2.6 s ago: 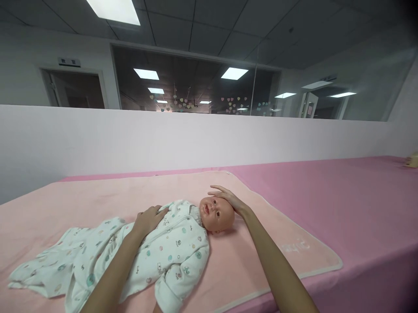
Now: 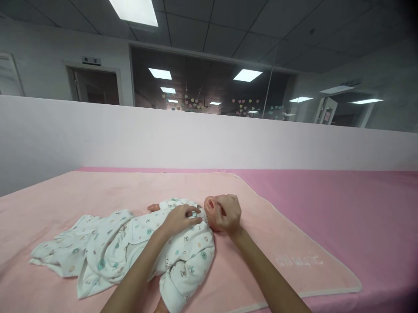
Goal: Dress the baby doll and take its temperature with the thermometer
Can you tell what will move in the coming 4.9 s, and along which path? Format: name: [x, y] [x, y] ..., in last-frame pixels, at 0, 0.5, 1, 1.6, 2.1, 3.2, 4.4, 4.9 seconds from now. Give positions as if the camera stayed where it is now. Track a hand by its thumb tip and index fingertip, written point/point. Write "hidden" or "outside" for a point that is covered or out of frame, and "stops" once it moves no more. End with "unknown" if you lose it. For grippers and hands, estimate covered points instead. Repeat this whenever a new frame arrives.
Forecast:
glass thermometer with blue end: hidden hidden hidden hidden [204, 200] [193, 193] [245, 257] [244, 255]
left hand: [200, 218]/[200, 216] [189, 210]/[191, 206] [182, 199]/[187, 197] [185, 199]/[191, 196] [190, 204]/[194, 206] [179, 195]/[184, 190] [190, 209]/[196, 210] [190, 210]/[197, 208]
right hand: [217, 205]/[212, 204] [194, 214]/[190, 218] [191, 215]/[186, 217] [192, 212]/[187, 216] [222, 192]/[218, 187] [215, 195]/[213, 191] [264, 275]/[256, 271] [197, 218]/[193, 215]

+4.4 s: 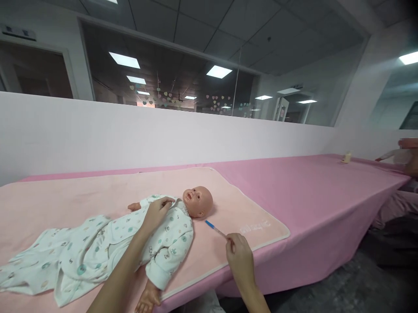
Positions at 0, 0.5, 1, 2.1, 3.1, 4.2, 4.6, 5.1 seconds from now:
right hand: [232, 240]/[226, 240] [178, 209]/[173, 206] [180, 209]/[176, 209] [179, 209]/[172, 207] stops

